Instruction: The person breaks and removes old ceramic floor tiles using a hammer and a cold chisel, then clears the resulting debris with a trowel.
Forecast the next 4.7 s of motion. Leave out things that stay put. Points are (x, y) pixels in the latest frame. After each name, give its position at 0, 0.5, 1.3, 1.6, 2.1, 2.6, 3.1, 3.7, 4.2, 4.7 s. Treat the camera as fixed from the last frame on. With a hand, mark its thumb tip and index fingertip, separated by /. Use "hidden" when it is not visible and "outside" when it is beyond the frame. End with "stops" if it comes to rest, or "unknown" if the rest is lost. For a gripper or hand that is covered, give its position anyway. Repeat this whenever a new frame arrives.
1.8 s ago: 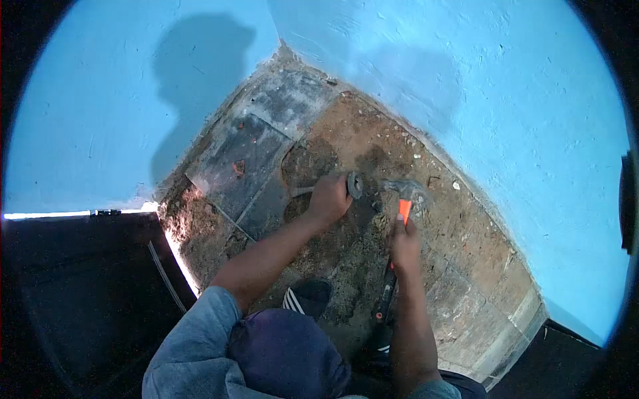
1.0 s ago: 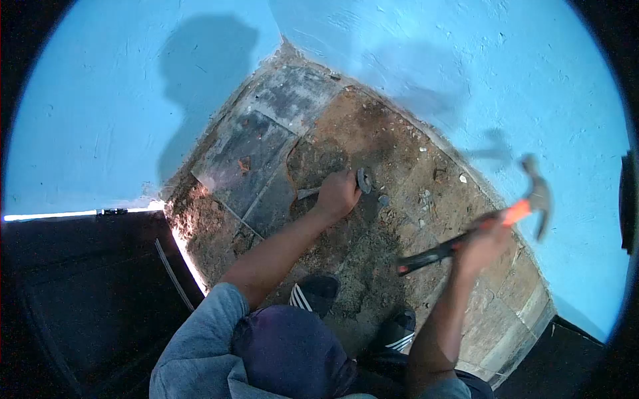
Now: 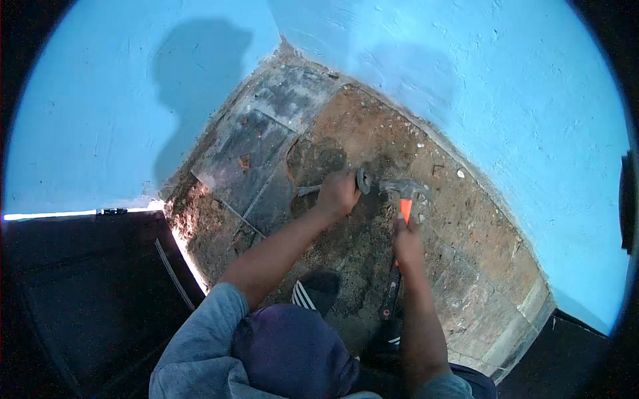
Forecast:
claw hammer with orange and black handle: (401, 239) (421, 230) (401, 221) (420, 227) (438, 225) (401, 230) (445, 219) (439, 227) stops
cold chisel with round hand guard: (334, 186) (335, 183) (332, 172) (335, 188) (335, 187) (333, 183) (321, 186) (323, 174) (334, 196) (329, 206)
left hand: (359, 193)/(354, 180) (357, 191)/(355, 179) (357, 173)/(352, 165) (360, 196)/(357, 182) (360, 195)/(358, 182) (356, 188)/(351, 178) (345, 191)/(338, 173) (346, 174)/(337, 169) (355, 199)/(346, 192) (357, 207)/(351, 203)
right hand: (401, 214)/(398, 226) (424, 205)/(418, 215) (400, 198)/(397, 211) (423, 203)/(417, 216) (444, 201)/(436, 211) (399, 206)/(401, 210) (452, 194)/(442, 207) (445, 199)/(438, 211) stops

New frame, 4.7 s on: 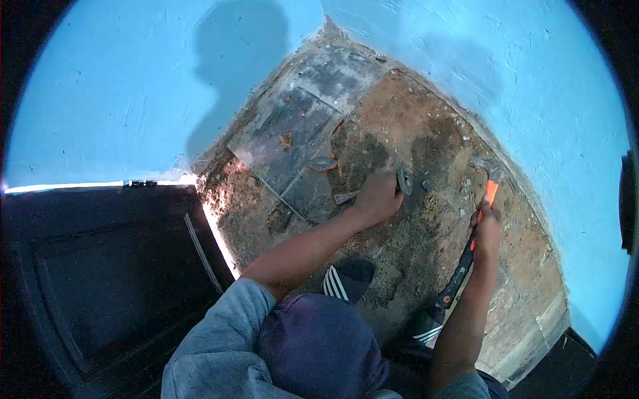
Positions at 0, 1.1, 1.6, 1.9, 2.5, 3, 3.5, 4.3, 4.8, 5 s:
claw hammer with orange and black handle: (477, 225) (461, 226) (444, 230) (486, 241) (475, 290) (509, 253) (443, 237) (455, 245) (478, 231) (521, 203)
cold chisel with round hand guard: (373, 191) (372, 187) (372, 188) (377, 183) (375, 177) (374, 176) (376, 181) (375, 181) (364, 159) (366, 161)
left hand: (402, 195)/(396, 189) (400, 188)/(391, 182) (401, 191)/(391, 184) (399, 186)/(390, 177) (398, 184)/(398, 172) (397, 181)/(397, 168) (396, 188)/(390, 175) (394, 188)/(395, 177) (385, 163)/(378, 153) (387, 165)/(379, 155)
right hand: (486, 196)/(477, 209) (462, 202)/(455, 214) (440, 207)/(442, 207) (476, 223)/(479, 230) (477, 274)/(475, 275) (514, 230)/(509, 235) (446, 209)/(440, 220) (452, 221)/(450, 233) (480, 204)/(475, 214) (532, 175)/(521, 183)

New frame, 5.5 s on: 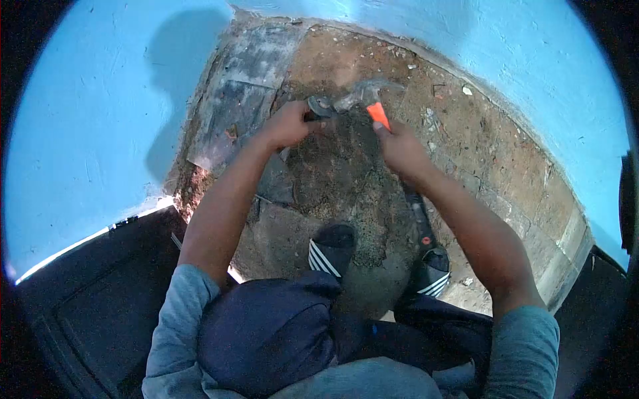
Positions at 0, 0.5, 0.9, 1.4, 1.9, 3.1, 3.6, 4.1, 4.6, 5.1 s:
claw hammer with orange and black handle: (394, 155) (414, 124) (423, 167) (463, 153) (406, 187) (450, 186) (462, 166) (404, 180) (416, 163) (445, 185)
cold chisel with round hand guard: (299, 125) (303, 127) (303, 127) (313, 138) (320, 144) (324, 155) (316, 146) (320, 144) (322, 150) (322, 154)
left hand: (325, 126)/(324, 115) (324, 127)/(321, 115) (327, 128)/(326, 116) (337, 134)/(333, 124) (341, 146)/(335, 136) (348, 155)/(346, 144) (338, 141)/(331, 132) (340, 143)/(331, 135) (342, 149)/(335, 140) (345, 154)/(340, 145)
right hand: (376, 122)/(381, 130) (413, 93)/(417, 91) (407, 142)/(410, 146) (455, 121)/(455, 131) (393, 156)/(390, 165) (436, 158)/(438, 166) (451, 136)/(452, 147) (392, 142)/(398, 145) (406, 136)/(416, 139) (431, 161)/(431, 168)

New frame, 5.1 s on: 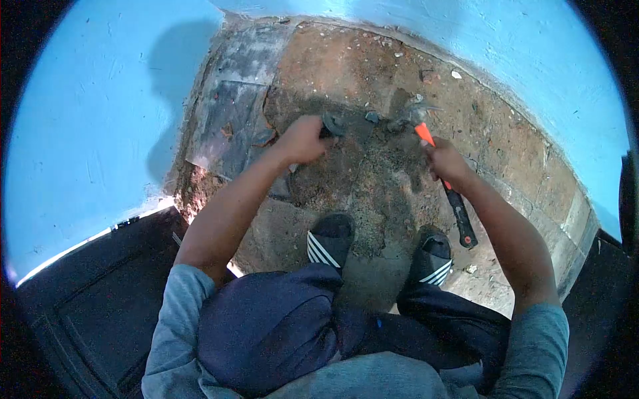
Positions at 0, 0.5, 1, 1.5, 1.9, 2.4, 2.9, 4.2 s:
claw hammer with orange and black handle: (439, 168) (441, 160) (422, 137) (476, 90) (417, 165) (426, 158) (435, 151) (404, 173)
cold chisel with round hand guard: (313, 143) (310, 138) (310, 137) (310, 136) (309, 134) (294, 120) (307, 127) (296, 122)
left hand: (334, 141)/(330, 133) (331, 135)/(325, 126) (330, 135)/(325, 126) (331, 134)/(325, 126) (330, 134)/(326, 123) (315, 115)/(311, 107) (327, 122)/(321, 113) (316, 117)/(312, 108)
right hand: (422, 144)/(424, 152) (426, 135)/(429, 138) (417, 106)/(420, 117) (482, 53)/(473, 64) (399, 137)/(403, 137) (409, 129)/(415, 140) (422, 119)/(423, 132) (386, 144)/(392, 156)

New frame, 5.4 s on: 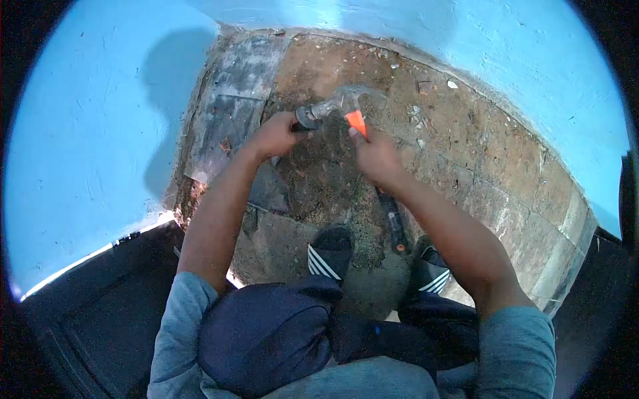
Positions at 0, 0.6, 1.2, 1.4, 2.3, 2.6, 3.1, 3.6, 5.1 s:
claw hammer with orange and black handle: (373, 160) (376, 166) (422, 169) (419, 167) (403, 160) (417, 173) (360, 210) (360, 211) (383, 190)
cold chisel with round hand guard: (290, 134) (290, 135) (257, 121) (243, 125) (298, 153) (301, 152) (298, 153) (298, 153) (303, 135)
left hand: (311, 136)/(312, 127) (311, 135)/(310, 126) (280, 105)/(272, 102) (262, 113)/(253, 108) (326, 164)/(325, 154) (329, 164)/(322, 154) (330, 160)/(322, 153) (332, 163)/(323, 152) (329, 138)/(326, 133)
right hand: (353, 133)/(359, 134) (355, 134)/(362, 139) (407, 138)/(411, 149) (401, 138)/(405, 148) (394, 124)/(394, 136) (432, 136)/(424, 149) (365, 181)/(359, 193) (361, 183)/(360, 196) (387, 156)/(380, 163)

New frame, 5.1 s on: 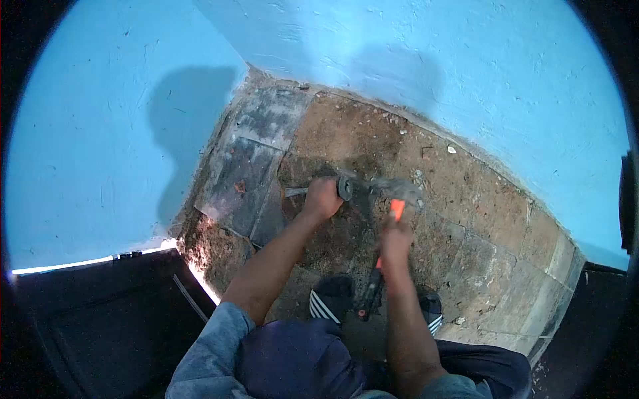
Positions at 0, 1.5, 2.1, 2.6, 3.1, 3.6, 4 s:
claw hammer with orange and black handle: (386, 244) (406, 236) (438, 230) (375, 243) (419, 228) (401, 229) (417, 231)
cold chisel with round hand guard: (319, 190) (321, 189) (318, 187) (320, 189) (320, 187) (267, 201) (282, 183)
left hand: (342, 195)/(340, 190) (339, 196)/(341, 183) (338, 193)/(336, 181) (337, 194)/(338, 182) (337, 194)/(337, 181) (277, 203)/(275, 189) (306, 183)/(295, 177)
right hand: (392, 214)/(386, 221) (412, 210)/(406, 218) (458, 202)/(445, 208) (375, 213)/(374, 218) (437, 206)/(422, 210) (404, 200)/(399, 211) (425, 201)/(417, 214)

